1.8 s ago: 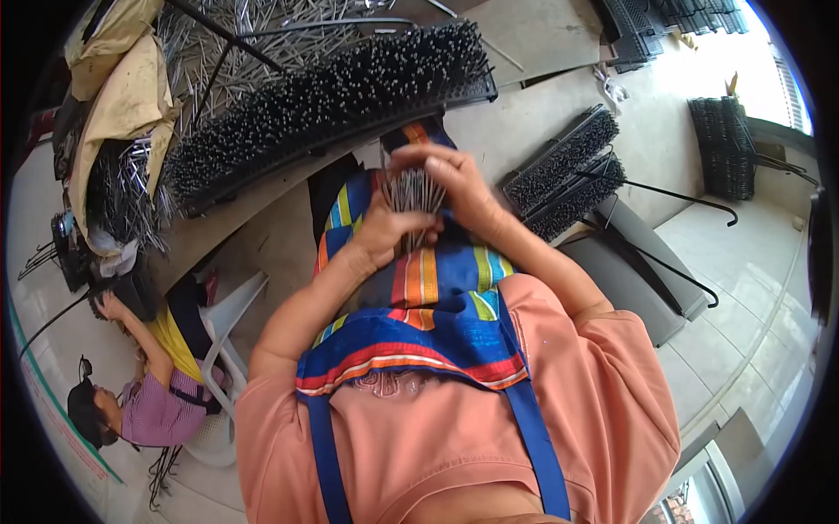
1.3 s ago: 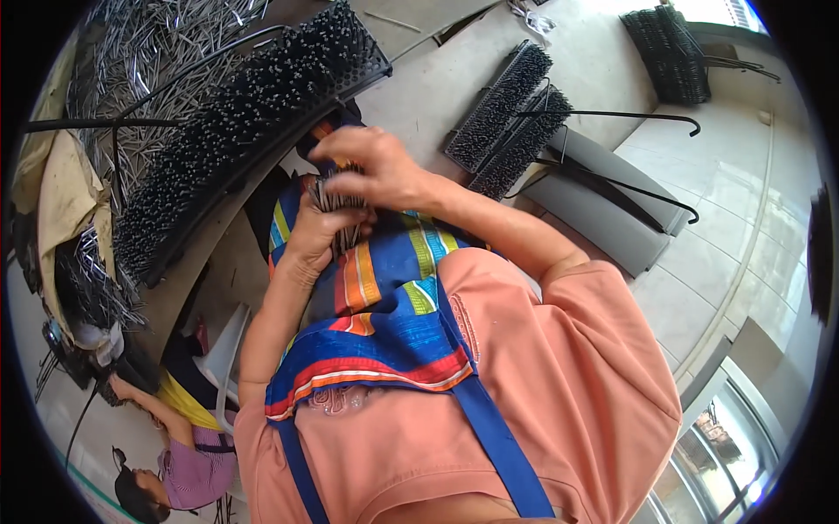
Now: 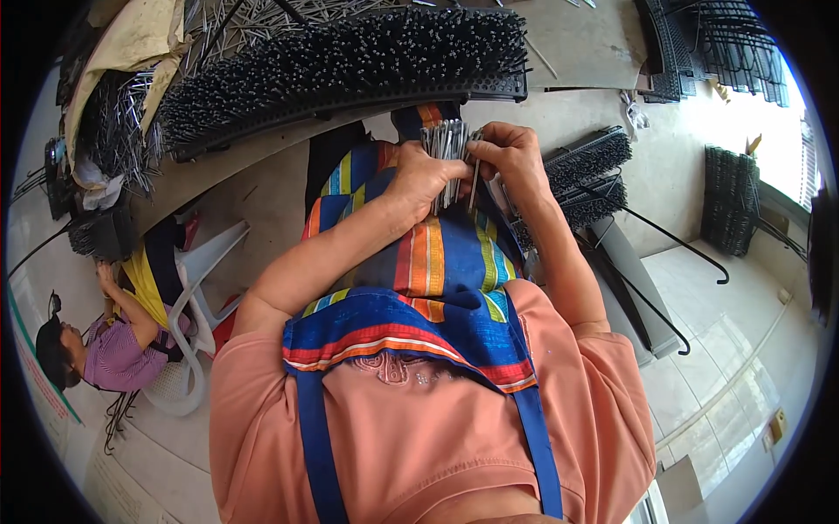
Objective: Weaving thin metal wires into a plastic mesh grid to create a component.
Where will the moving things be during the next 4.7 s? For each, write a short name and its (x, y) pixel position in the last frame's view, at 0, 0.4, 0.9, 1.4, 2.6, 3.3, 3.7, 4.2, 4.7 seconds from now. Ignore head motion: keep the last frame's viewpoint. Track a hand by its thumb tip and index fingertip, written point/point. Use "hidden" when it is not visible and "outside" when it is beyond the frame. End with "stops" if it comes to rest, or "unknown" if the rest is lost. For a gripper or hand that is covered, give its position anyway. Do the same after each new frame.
thin metal strip: (475, 181) (496, 95) (501, 89) hidden hidden hidden hidden hidden hidden
thin metal strip: hidden hidden hidden hidden hidden (478, 128) (526, 101) (528, 75) hidden
right hand: (473, 144)/(474, 150) (533, 78)/(528, 75) (517, 73)/(515, 68) (500, 68)/(503, 59) (523, 87)/(522, 87) (515, 92)/(519, 85) (549, 86)/(547, 86) (538, 72)/(537, 69) (531, 73)/(535, 67)

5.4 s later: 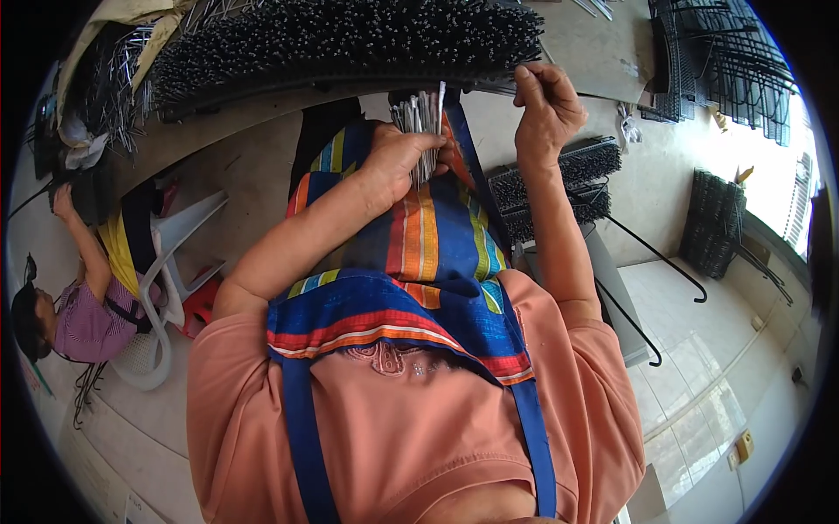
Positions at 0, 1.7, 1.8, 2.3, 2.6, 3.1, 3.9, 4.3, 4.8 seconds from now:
bundle of thin metal strips: (419, 131) (430, 132) (431, 132) (439, 135) (445, 138) (435, 153) (447, 128) stops
thin metal strip: hidden hidden hidden hidden hidden hidden (476, 120) (501, 127) (539, 71)
left hand: (443, 138)/(445, 134) (452, 139)/(456, 139) (453, 139)/(456, 140) (459, 140)/(462, 142) (471, 148)/(473, 141) (452, 165)/(455, 157) (470, 139)/(474, 135) stops
right hand: (517, 73)/(520, 72) (527, 60)/(531, 59) (525, 59)/(529, 57) (508, 67)/(513, 61) (472, 122)/(475, 124) (544, 75)/(549, 73) (513, 77)/(518, 71) (531, 103)/(531, 99) (551, 70)/(558, 69)

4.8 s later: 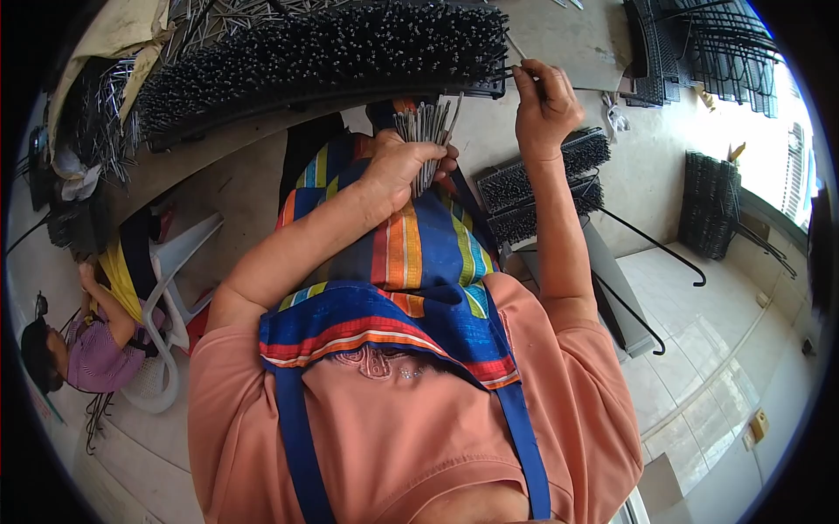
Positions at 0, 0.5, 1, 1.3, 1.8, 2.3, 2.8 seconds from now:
bundle of thin metal strips: (425, 139) (441, 144) (422, 157) (409, 144) (386, 135) (221, 87) hidden
thin metal strip: (454, 121) (472, 142) hidden hidden hidden hidden hidden
left hand: (444, 150)/(449, 140) (462, 152)/(465, 143) (443, 163)/(447, 158) (429, 144)/(429, 148) (410, 128)/(415, 127) (241, 52)/(242, 57) outside
right hand: (521, 67)/(528, 65) (492, 106)/(490, 104) (508, 76)/(513, 69) (498, 127)/(501, 115) (459, 159)/(465, 147) (438, 165)/(441, 152) (445, 182)/(449, 171)

